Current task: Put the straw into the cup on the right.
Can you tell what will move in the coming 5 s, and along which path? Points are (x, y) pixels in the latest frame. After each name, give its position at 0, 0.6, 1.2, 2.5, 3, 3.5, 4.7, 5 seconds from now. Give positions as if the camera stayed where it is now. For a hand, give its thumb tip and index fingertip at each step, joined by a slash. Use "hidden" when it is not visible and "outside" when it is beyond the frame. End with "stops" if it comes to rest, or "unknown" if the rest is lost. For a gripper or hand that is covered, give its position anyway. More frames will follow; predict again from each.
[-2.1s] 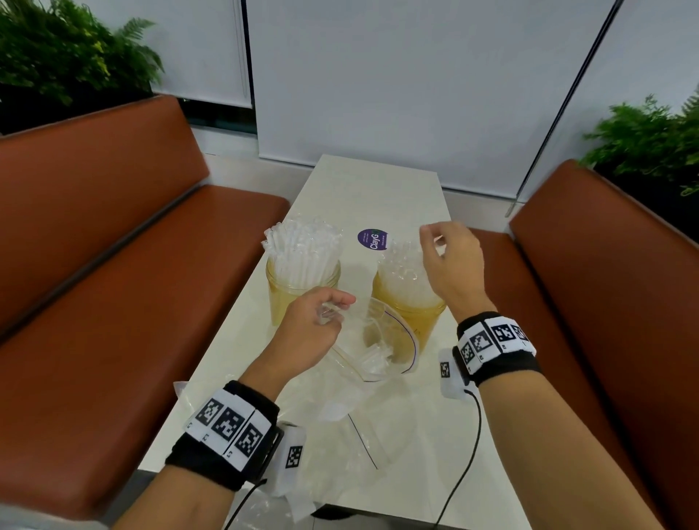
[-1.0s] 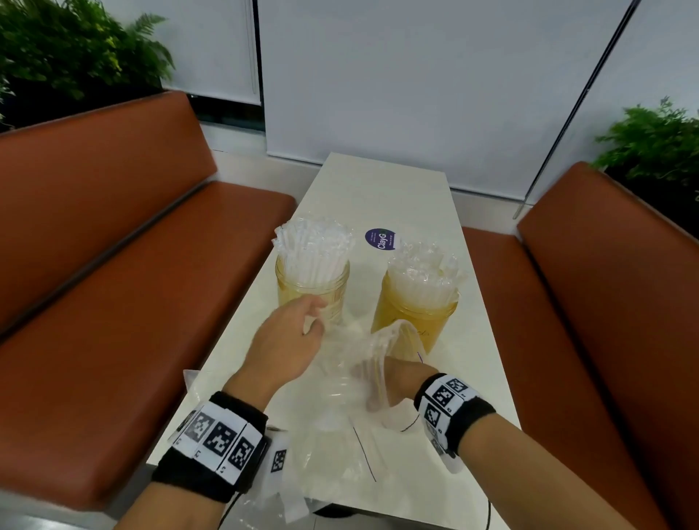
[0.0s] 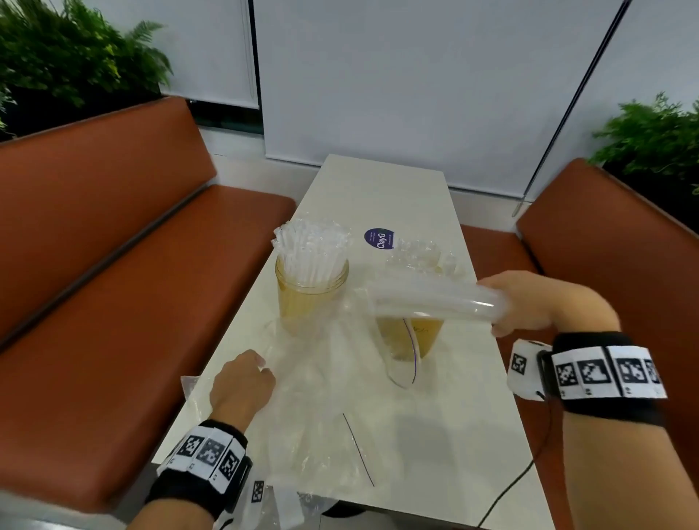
bundle of clear wrapped straws: (431, 298) (423, 175) (435, 171) (448, 201) (460, 203) (440, 214) hidden hidden
clear plastic zip bag: (333, 355) (391, 374) stops
left hand: (259, 369)/(260, 362) (355, 278)/(341, 266) (464, 156)/(445, 135) (475, 190)/(459, 176) (470, 243)/(437, 216) (471, 180)/(422, 129) (468, 213)/(463, 218) (452, 235)/(454, 216)
right hand: (497, 336)/(476, 313) (392, 255)/(404, 243) (415, 264)/(432, 238) (419, 254)/(435, 239) (428, 236)/(424, 229) (411, 242)/(419, 240) (422, 236)/(428, 223) (429, 249)/(428, 232)

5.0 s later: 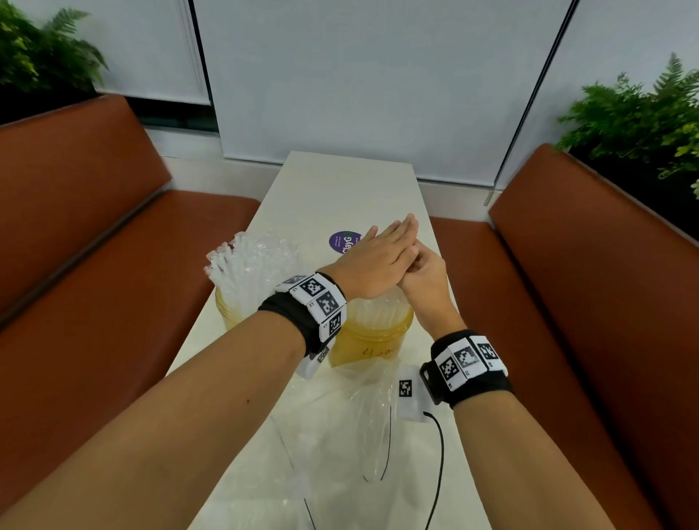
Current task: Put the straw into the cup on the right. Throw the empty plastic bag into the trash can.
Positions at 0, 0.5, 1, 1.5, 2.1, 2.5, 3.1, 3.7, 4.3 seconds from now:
clear plastic zip bag: (347, 421) (347, 421) (347, 421) (347, 421) (298, 405) (198, 485) (181, 516) (252, 445) (291, 396)
clear plastic zip bag: (257, 497) (257, 497) (257, 497) (257, 497) (257, 497) (257, 497) (225, 526) (297, 406) (319, 366)
left hand: (411, 248)/(413, 224) (403, 247)/(407, 228) (370, 263)/(374, 240) (277, 311)/(286, 313) (189, 369)/(195, 375) (79, 496)/(67, 490) outside (132, 427)/(149, 420) (253, 423)/(254, 388)
right hand: (387, 265)/(385, 245) (410, 239)/(405, 214) (380, 259)/(373, 248) (416, 307)/(445, 350) (394, 344)/(388, 361) (280, 391)/(290, 378) (262, 482)/(258, 444) (332, 395)/(328, 382) (349, 402)/(301, 367)

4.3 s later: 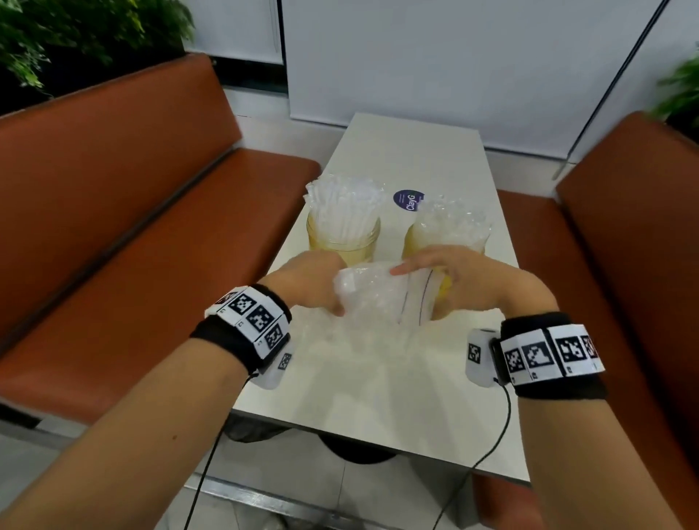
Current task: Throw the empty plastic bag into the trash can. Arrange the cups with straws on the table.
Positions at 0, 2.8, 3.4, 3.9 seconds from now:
pale yellow cup of white straws: (343, 232) (343, 232) (367, 235) (381, 199)
amber cup of clear straws: (446, 246) (446, 246) (434, 242) (438, 204)

